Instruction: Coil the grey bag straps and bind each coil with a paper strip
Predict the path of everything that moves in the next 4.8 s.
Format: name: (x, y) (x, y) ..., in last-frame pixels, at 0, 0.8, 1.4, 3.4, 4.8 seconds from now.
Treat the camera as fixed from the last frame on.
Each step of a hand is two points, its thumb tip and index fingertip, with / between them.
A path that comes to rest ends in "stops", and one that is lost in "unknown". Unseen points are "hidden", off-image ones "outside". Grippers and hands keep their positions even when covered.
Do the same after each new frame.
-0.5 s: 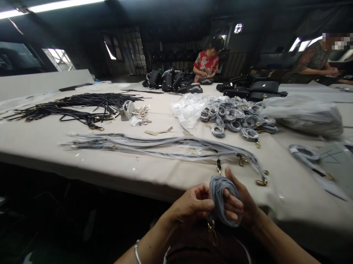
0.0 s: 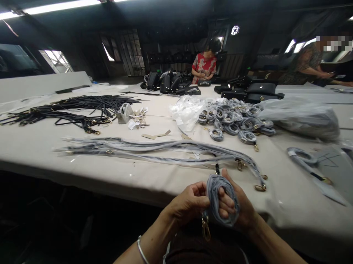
grey bag strap with gold clasps: (222, 199) (209, 197) (191, 177) hidden (202, 175)
left hand: (213, 203)/(217, 192) (206, 205)/(208, 199) (192, 191)/(194, 184) unknown
right hand: (222, 171)/(220, 193) (206, 170)/(203, 179) (197, 186)/(194, 185) unknown

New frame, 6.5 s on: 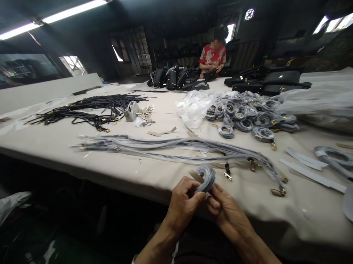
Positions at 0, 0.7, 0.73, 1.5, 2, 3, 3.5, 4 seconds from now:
brown paper strip: (199, 179) (209, 193) (209, 193) (203, 186) (203, 182) (202, 184) (201, 182) (207, 184)
left hand: (204, 192)/(203, 191) (205, 194)/(195, 173) (205, 195)/(197, 175) (203, 191)/(203, 186) (202, 190)/(207, 174) (207, 190)/(205, 171) (202, 191)/(203, 178) (207, 191)/(205, 185)
right hand: (210, 184)/(206, 184) (211, 189)/(208, 188) (211, 189)/(208, 188) (212, 209)/(206, 199) (210, 185)/(203, 184) (207, 184)/(203, 172) (209, 182)/(207, 184) (213, 183)/(212, 187)

